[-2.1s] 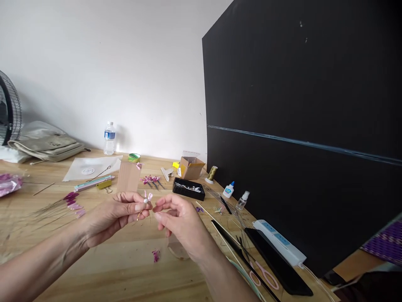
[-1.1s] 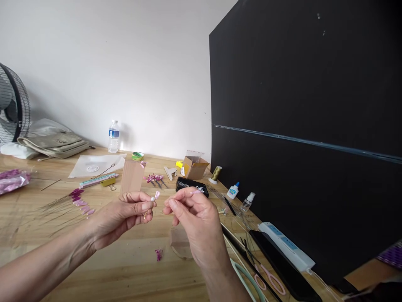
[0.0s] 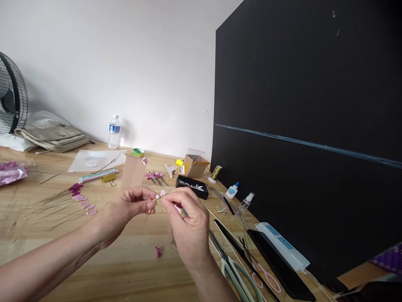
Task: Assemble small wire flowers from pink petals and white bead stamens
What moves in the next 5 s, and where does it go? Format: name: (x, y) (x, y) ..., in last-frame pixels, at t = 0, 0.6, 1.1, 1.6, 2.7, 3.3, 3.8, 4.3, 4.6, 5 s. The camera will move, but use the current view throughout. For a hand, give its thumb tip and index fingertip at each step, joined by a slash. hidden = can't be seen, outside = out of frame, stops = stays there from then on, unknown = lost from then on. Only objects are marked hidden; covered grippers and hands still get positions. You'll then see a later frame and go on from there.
pink wire flower with white bead: (160, 195) (160, 197) (159, 197) (160, 197) (160, 199) (161, 200) (160, 199) (157, 203) stops
pink petal on wire: (183, 211) (178, 211) (176, 214) (176, 217) (178, 209) (164, 220) (169, 203) hidden hidden hidden
left hand: (159, 201)/(160, 200) (159, 201)/(159, 199) (159, 202)/(159, 201) (159, 204)/(159, 202) (158, 206)/(159, 201) (159, 206)/(161, 199) (160, 206)/(157, 206) (159, 208)/(159, 207) (158, 207)/(159, 210) (159, 207)/(156, 212)
right hand: (168, 201)/(161, 205) (167, 201)/(160, 206) (168, 203)/(159, 209) (167, 204)/(159, 209) (165, 202)/(163, 207) (163, 207)/(156, 213) (166, 207)/(162, 203) (164, 200)/(157, 204) (158, 203)/(149, 205) (157, 199)/(153, 204)

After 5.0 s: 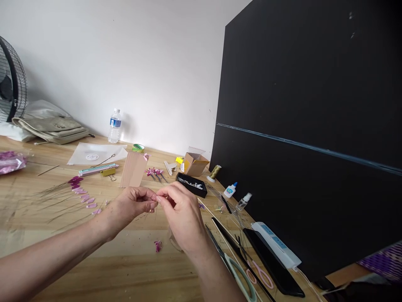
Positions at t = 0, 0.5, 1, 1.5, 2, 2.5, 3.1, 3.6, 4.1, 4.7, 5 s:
pink wire flower with white bead: (156, 199) (161, 196) (162, 195) (161, 193) (158, 190) (154, 186) (151, 188) (148, 187) (149, 185) (154, 187) (153, 186)
left hand: (161, 203)/(158, 207) (160, 200)/(159, 201) (160, 199)/(159, 202) (160, 197)/(159, 202) (157, 194)/(155, 200) (156, 193)/(152, 198) (157, 193)/(150, 199) (155, 190)/(149, 199) (154, 189)/(146, 198) (156, 193)/(150, 202) (155, 191)/(150, 201)
right hand: (159, 195)/(155, 200) (163, 197)/(163, 193) (160, 197)/(161, 196) (154, 199)/(158, 197) (150, 201)/(149, 198) (146, 200)/(145, 206) (146, 206)/(145, 209) (141, 194)/(144, 199) (147, 192)/(142, 204) (150, 200)/(149, 207) (148, 198)/(145, 205)

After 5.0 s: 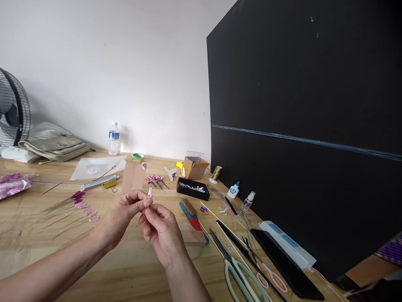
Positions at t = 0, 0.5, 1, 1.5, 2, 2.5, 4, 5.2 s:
pink wire flower with white bead: (150, 195) (155, 201) (155, 207) (156, 207) (159, 206) (158, 206) (159, 209) (156, 197)
left hand: (152, 199)/(148, 209) (159, 205)/(155, 211) (159, 210)/(156, 216) (160, 212)/(158, 219) (162, 210)/(159, 219) (161, 210)/(160, 220) (160, 214)/(161, 218) (156, 204)/(156, 209)
right hand: (146, 207)/(144, 214) (162, 207)/(153, 203) (159, 204)/(151, 209) (158, 204)/(152, 208) (159, 206)/(161, 208) (157, 207)/(160, 208) (165, 204)/(163, 212) (153, 209)/(153, 211)

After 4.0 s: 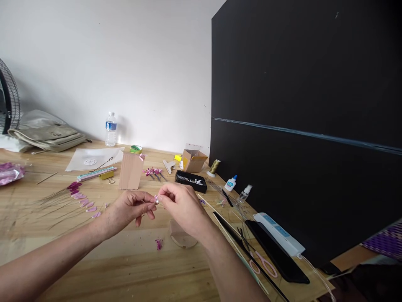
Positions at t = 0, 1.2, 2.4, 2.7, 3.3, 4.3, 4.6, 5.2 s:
pink wire flower with white bead: (156, 200) (154, 188) (149, 185) (149, 186) (149, 186) (149, 191) (148, 187) (152, 188)
left hand: (158, 205)/(159, 209) (154, 195)/(154, 200) (152, 192)/(149, 200) (153, 192)/(148, 201) (153, 192)/(149, 199) (150, 199)/(150, 199) (149, 195)/(148, 194) (154, 194)/(153, 200)
right hand: (163, 196)/(160, 203) (150, 200)/(150, 202) (143, 202)/(144, 203) (141, 204)/(142, 204) (149, 202)/(147, 206) (149, 209)/(152, 210) (152, 205)/(152, 208) (149, 200)/(149, 206)

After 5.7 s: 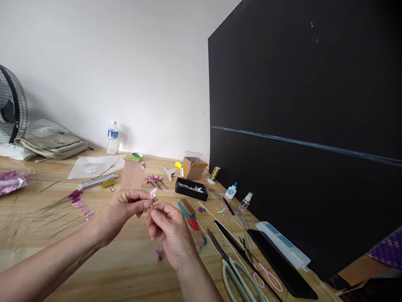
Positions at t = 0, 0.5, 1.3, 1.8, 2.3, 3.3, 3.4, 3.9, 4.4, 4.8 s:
pink wire flower with white bead: (153, 195) (156, 201) (156, 204) (156, 206) (156, 205) (159, 199) (159, 199) (159, 199) (156, 195) (155, 199)
left hand: (156, 201)/(154, 207) (161, 208)/(159, 214) (159, 209)/(157, 216) (159, 212)/(159, 216) (158, 204)/(158, 212) (153, 200)/(153, 209) (153, 201)/(153, 210) (155, 202)/(156, 210) (154, 198)/(154, 207) (157, 203)/(155, 210)
right hand: (151, 210)/(151, 214) (157, 199)/(155, 198) (158, 202)/(158, 204) (160, 203)/(157, 207) (161, 199)/(159, 203) (158, 201)/(156, 201) (157, 201)/(156, 202) (156, 196)/(156, 199) (153, 194)/(153, 196) (153, 200)/(153, 201)

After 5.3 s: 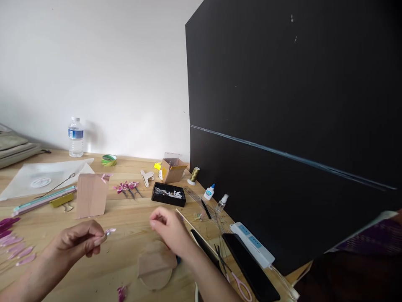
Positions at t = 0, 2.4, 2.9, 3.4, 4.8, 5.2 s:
pink wire flower with white bead: (109, 232) hidden hidden (146, 195) (121, 169) (112, 173)
small purple thread bobbin: (178, 218) (178, 218) (178, 218) hidden (150, 195) (155, 192)
right hand: (154, 221)/(150, 222) (162, 172)/(161, 176) (158, 174)/(161, 177) (139, 190)/(143, 195) (153, 192)/(151, 189) (158, 187)/(157, 186)

